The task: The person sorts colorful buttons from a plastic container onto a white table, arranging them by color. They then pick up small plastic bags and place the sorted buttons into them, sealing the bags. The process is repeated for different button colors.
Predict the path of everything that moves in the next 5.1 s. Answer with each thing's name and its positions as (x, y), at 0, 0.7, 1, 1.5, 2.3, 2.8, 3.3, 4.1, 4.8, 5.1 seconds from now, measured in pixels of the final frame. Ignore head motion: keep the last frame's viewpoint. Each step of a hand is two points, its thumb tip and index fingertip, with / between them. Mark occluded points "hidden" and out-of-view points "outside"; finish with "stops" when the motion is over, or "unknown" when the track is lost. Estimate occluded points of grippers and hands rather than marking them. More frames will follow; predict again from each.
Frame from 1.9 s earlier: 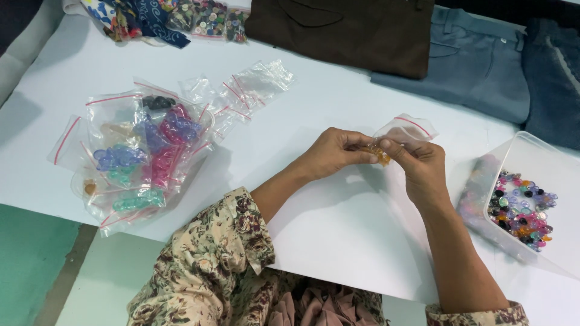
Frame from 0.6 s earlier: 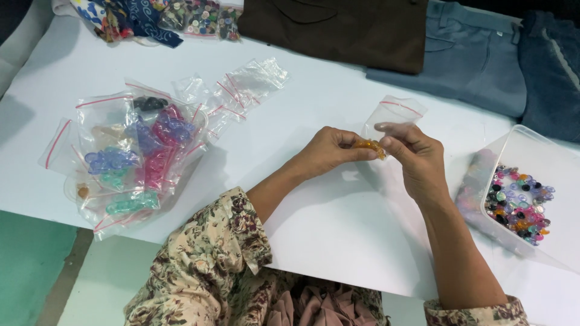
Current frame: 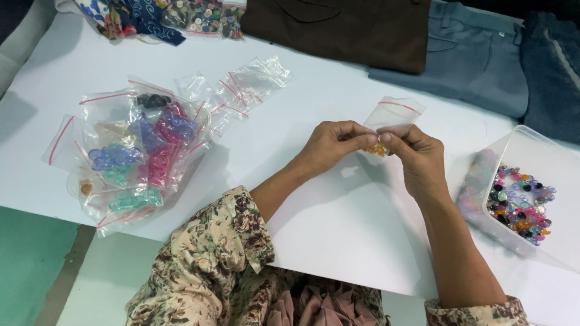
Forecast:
small zip bag of orange buttons: (388, 127) (373, 124) (370, 124) (377, 128) (378, 143) (376, 143) (369, 134) (379, 140) stops
left hand: (378, 140)/(377, 136) (369, 131)/(368, 130) (366, 129)/(365, 132) (369, 135)/(368, 137) (373, 150)/(369, 150) (374, 145)/(370, 145) (366, 128)/(364, 134) (377, 140)/(374, 136) (376, 134)/(375, 132) (372, 132)/(373, 131)
right hand: (380, 134)/(383, 136) (369, 140)/(373, 141) (362, 148)/(368, 148) (370, 137)/(373, 141) (382, 133)/(385, 134) (382, 133)/(383, 136) (367, 142)/(368, 143) (388, 131)/(389, 135) (392, 131)/(389, 134) (355, 147)/(359, 144)

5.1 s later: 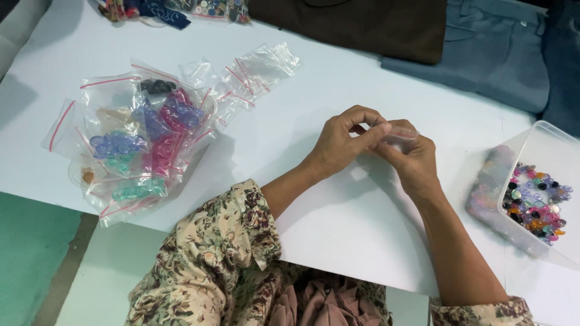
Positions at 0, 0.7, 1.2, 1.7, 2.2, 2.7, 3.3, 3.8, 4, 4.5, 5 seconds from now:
small zip bag of orange buttons: (391, 138) (378, 135) (378, 142) (382, 145) (382, 141) (383, 144) (384, 141) (385, 146) (388, 139) (374, 144) (368, 145)
left hand: (386, 127)/(386, 126) (377, 116)/(377, 116) (380, 123)/(378, 124) (383, 125)/(381, 125) (381, 120)/(379, 123) (392, 136)/(390, 128) (392, 132)/(390, 128) (393, 136)/(394, 132) (385, 129)/(386, 127) (377, 124)/(380, 121) (368, 122)/(366, 126)
right hand: (367, 142)/(371, 140) (373, 138)/(373, 144) (393, 129)/(393, 123) (409, 127)/(406, 130) (395, 134)/(394, 131) (393, 135)/(395, 133) (401, 130)/(396, 126) (403, 129)/(396, 131) (367, 143)/(369, 140) (344, 154)/(347, 155) (353, 156)/(350, 161)

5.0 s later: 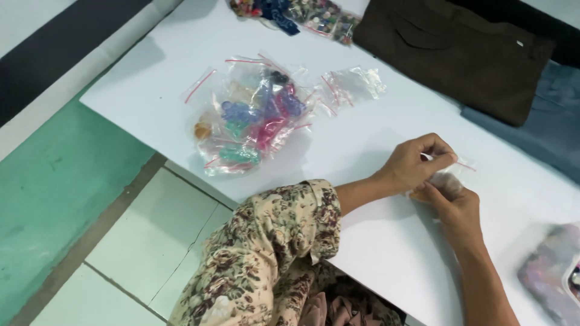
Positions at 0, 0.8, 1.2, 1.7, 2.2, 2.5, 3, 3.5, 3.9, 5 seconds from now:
small zip bag of orange buttons: (440, 180) (277, 102) (240, 79) (251, 77) (251, 77) hidden hidden hidden hidden hidden
left hand: (451, 159)/(448, 161) (234, 106)/(240, 97) (198, 116)/(206, 109) (201, 95)/(209, 88) (509, 210)/(529, 212) outside (551, 287)/(542, 293) outside (570, 269)/(576, 273) (419, 190)/(428, 204)
right hand: (422, 186)/(417, 190) (295, 105)/(288, 85) (265, 94)/(230, 86) (297, 97)/(243, 67) (558, 181)/(572, 123) outside outside outside outside (479, 225)/(471, 231)

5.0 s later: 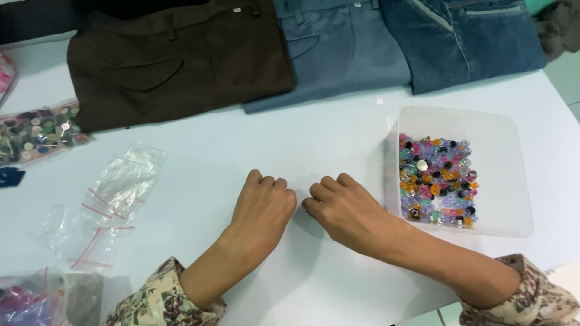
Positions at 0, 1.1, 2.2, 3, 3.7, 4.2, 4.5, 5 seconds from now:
left hand: (264, 210)/(277, 219) (412, 154)/(414, 155) (413, 155)/(423, 160) (287, 231)/(283, 242) (376, 188)/(395, 194) (420, 173)/(420, 177) (418, 173)/(420, 175) (368, 163)/(372, 163)
right hand: (324, 202)/(323, 213) (438, 177)/(437, 172) (451, 158)/(447, 150) (319, 236)/(314, 224) (457, 188)/(455, 175) (447, 188)/(443, 185) (447, 185)/(445, 182) (431, 170)/(431, 156)

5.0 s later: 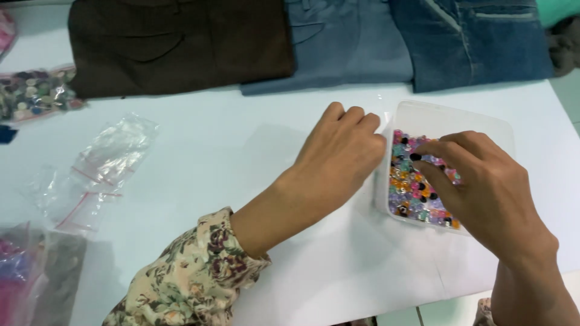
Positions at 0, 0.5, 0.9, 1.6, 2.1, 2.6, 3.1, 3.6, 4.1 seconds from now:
round black button: (415, 157) (299, 182) stops
left hand: (361, 153)/(365, 153) (284, 175)/(283, 182) (288, 179)/(289, 168) (412, 170)/(421, 178) (415, 172)/(415, 178) (412, 165)/(422, 177) (260, 242)/(263, 254) (285, 248)/(278, 239) (373, 173)/(388, 182)
right hand: (422, 165)/(423, 151) (305, 185)/(304, 178) (309, 188)/(304, 176) (456, 174)/(452, 161) (456, 176)/(452, 181) (456, 165)/(454, 153) (311, 252)/(304, 239) (303, 250)/(293, 232) (428, 189)/(426, 181)

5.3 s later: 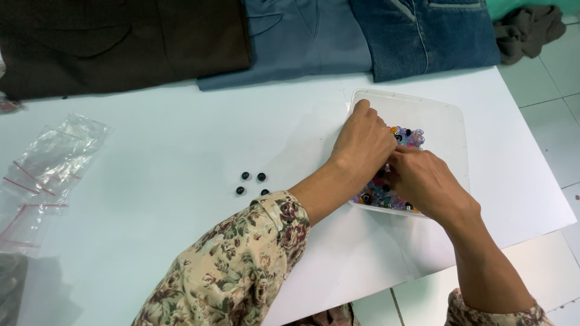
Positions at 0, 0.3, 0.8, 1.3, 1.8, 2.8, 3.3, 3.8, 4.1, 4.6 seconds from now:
round black button: hidden hidden hidden (261, 162) (253, 164) (247, 167) stops
left hand: (366, 143)/(367, 145) (366, 145)/(368, 148) (372, 141)/(373, 148) (251, 146)/(248, 148) (244, 163)/(242, 164) (227, 163)/(226, 166) (183, 148)/(180, 158) (44, 136)/(53, 124) (35, 147)/(36, 137) (72, 153)/(78, 150)
right hand: (397, 179)/(394, 179) (393, 182)/(391, 177) (393, 163)/(393, 170) (267, 166)/(259, 153) (260, 169)/(256, 159) (256, 166)/(250, 158) (218, 163)/(209, 155) (125, 157)/(112, 149) (107, 158)/(105, 151) (66, 174)/(75, 164)

